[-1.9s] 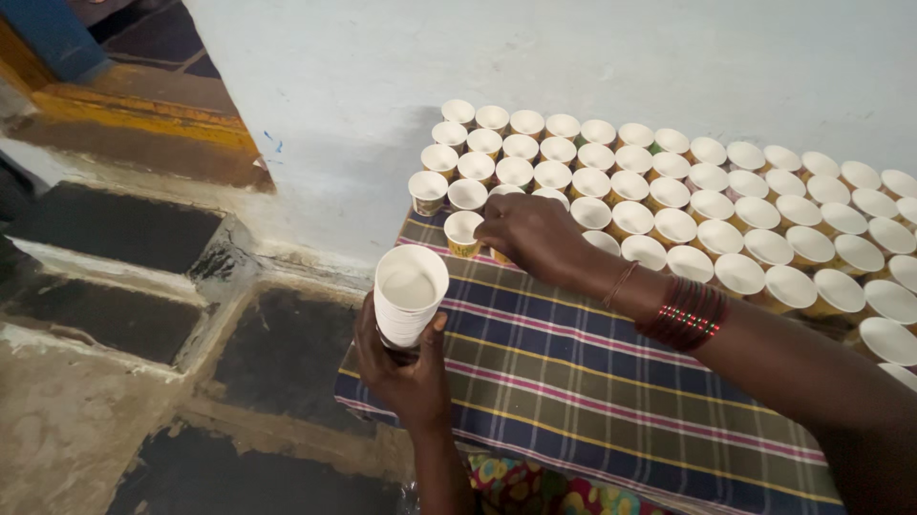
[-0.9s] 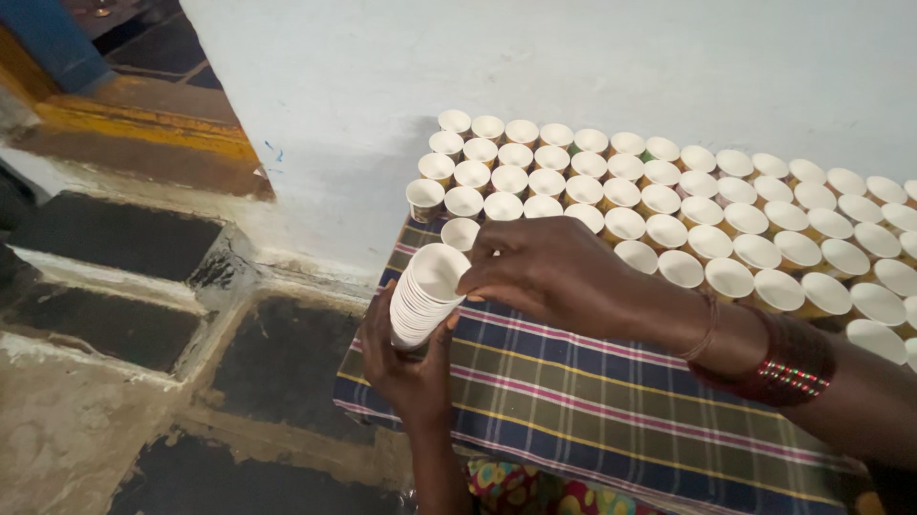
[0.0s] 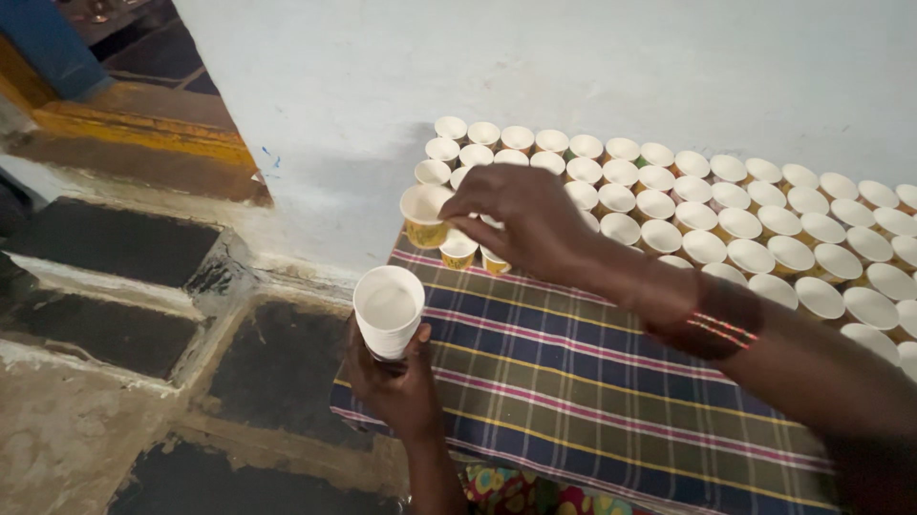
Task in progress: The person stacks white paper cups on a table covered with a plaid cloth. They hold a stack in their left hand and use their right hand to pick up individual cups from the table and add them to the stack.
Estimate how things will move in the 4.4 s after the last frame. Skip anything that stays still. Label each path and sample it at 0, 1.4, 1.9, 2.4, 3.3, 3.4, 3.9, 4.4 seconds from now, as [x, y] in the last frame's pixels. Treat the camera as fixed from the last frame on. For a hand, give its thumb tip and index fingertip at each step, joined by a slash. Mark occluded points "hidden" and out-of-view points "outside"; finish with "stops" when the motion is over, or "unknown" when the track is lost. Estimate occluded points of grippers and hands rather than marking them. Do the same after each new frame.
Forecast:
stack of paper cups: [388, 313] [392, 315] [391, 315] [410, 309] [502, 312] [568, 337] [811, 470] outside
yellow patterned paper cup: [426, 215] [420, 235] [421, 234] [416, 225] stops
left hand: [427, 324]/[362, 310] [429, 327]/[369, 313] [429, 327]/[363, 313] [442, 323]/[375, 302] [540, 345]/[498, 309] [607, 372]/[560, 327] outside/[783, 433] outside/[879, 464]
right hand: [452, 225]/[445, 216] [451, 234]/[447, 237] [449, 228]/[438, 229] [494, 204]/[487, 199] outside outside outside outside

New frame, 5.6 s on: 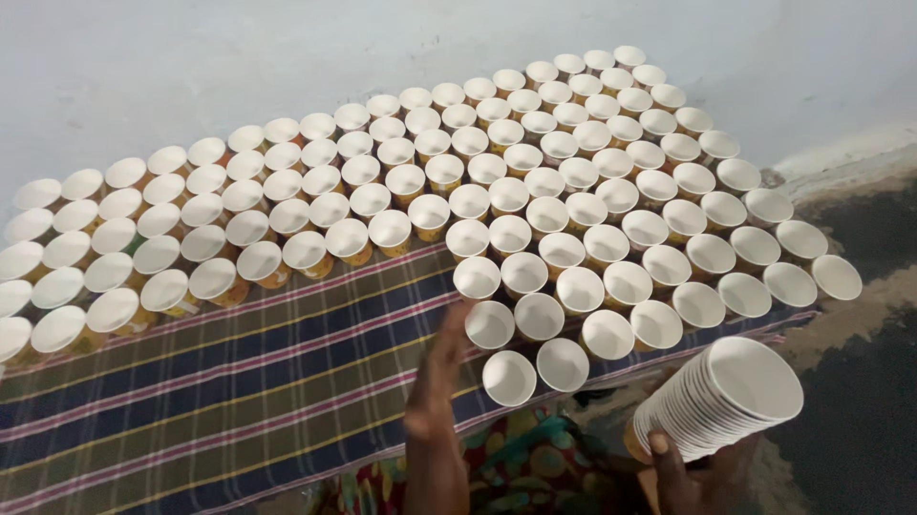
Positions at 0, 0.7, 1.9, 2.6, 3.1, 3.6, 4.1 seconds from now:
stack of paper cups: [712, 405] [698, 402] [690, 401] [680, 393] [563, 384] [468, 352] [367, 259]
left hand: [407, 372]/[433, 286] [417, 338]/[444, 280] [412, 279]/[446, 243] [438, 324]/[434, 251] [610, 411]/[534, 320] [526, 391]/[433, 321] [404, 287]/[305, 255]
right hand: [655, 426]/[721, 372] [643, 424]/[702, 371] [637, 422]/[696, 367] [632, 422]/[691, 367] [529, 437]/[543, 353] [698, 352]/[681, 296] [700, 183]/[682, 167]

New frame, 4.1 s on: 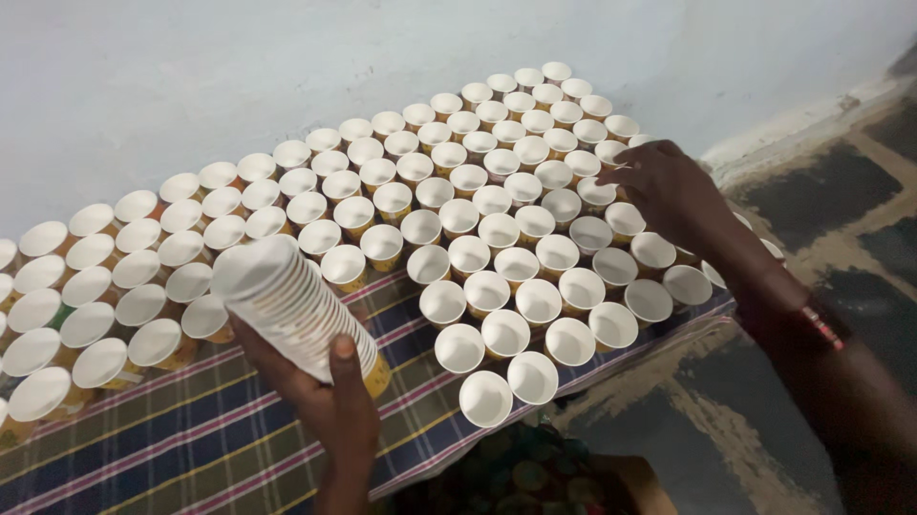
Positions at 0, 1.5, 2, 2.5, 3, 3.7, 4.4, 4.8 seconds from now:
stack of paper cups: [301, 315] [322, 281] stops
left hand: [342, 338]/[233, 321] [365, 307]/[273, 261] [363, 304]/[274, 260] [363, 306]/[273, 261] [367, 308]/[278, 263] stops
right hand: [621, 192]/[603, 179] [699, 170]/[688, 168] [700, 175]/[696, 176] [704, 163]/[697, 160] [672, 188]/[660, 185] [669, 187]/[650, 189] [675, 180]/[653, 186] [682, 177]/[650, 178]

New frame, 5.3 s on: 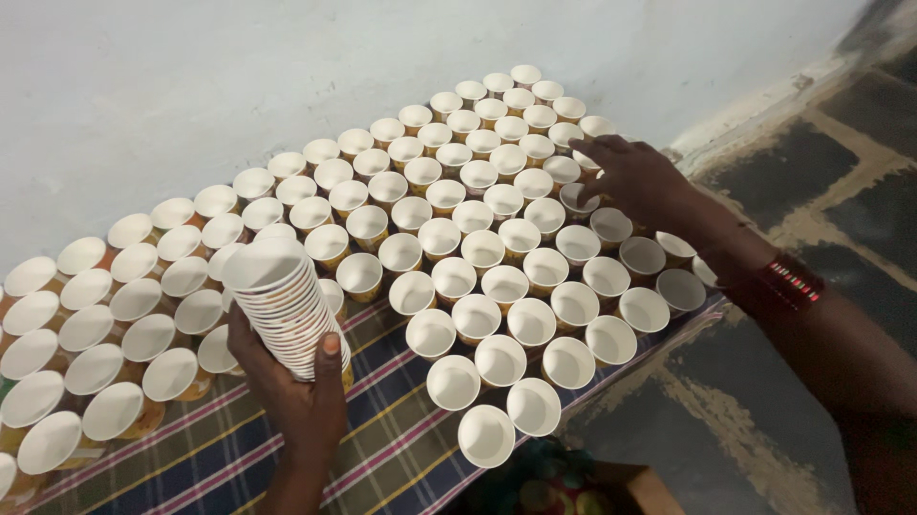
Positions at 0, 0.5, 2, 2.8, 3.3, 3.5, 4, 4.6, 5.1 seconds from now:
stack of paper cups: [284, 312] [291, 314] [299, 313] stops
right hand: [607, 199]/[584, 202] [602, 201]/[593, 203] [577, 202]/[568, 215] [568, 201]/[543, 207] [550, 225]/[528, 235] [548, 227]/[537, 235] [547, 221]/[539, 230] [560, 182]/[545, 193] [523, 233]/[495, 245]

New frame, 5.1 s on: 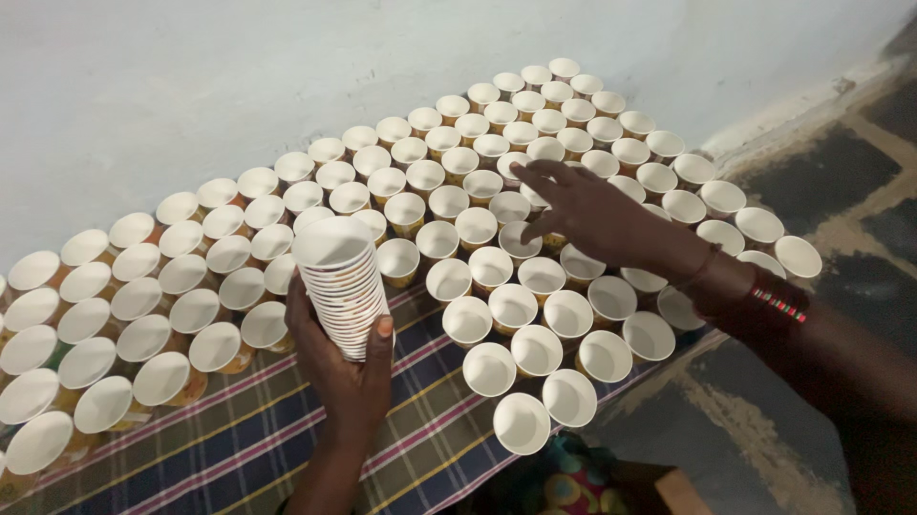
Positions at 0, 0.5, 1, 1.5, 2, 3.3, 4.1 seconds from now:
right hand: [559, 227]/[529, 238] [548, 245]/[542, 240] [557, 235]/[549, 242] [546, 204]/[533, 214] [508, 256]/[501, 263] [509, 257]/[521, 265] [521, 224]/[511, 233]

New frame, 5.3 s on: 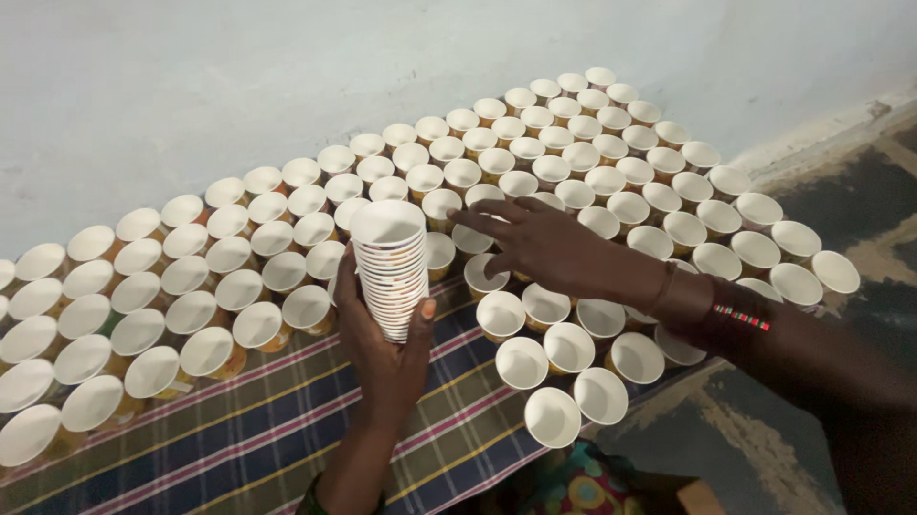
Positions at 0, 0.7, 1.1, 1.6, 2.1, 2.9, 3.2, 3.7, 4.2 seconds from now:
stack of paper cups: [391, 272] [397, 271] [399, 273] [401, 271] [403, 272] [406, 268] [407, 268] stops
left hand: [430, 303]/[351, 253] [431, 300]/[355, 248] [431, 302]/[359, 250] [430, 299]/[360, 247] [434, 302]/[364, 247] [433, 301]/[363, 245] [437, 301]/[364, 244] [434, 301]/[364, 245] [439, 299]/[371, 244]
right hand: [515, 277]/[502, 276] [510, 274]/[508, 275] [532, 264]/[494, 262] [557, 295]/[511, 283] [567, 323]/[514, 298] [552, 342]/[505, 319] [550, 341]/[498, 320] [554, 341]/[499, 320] [551, 338]/[507, 314]

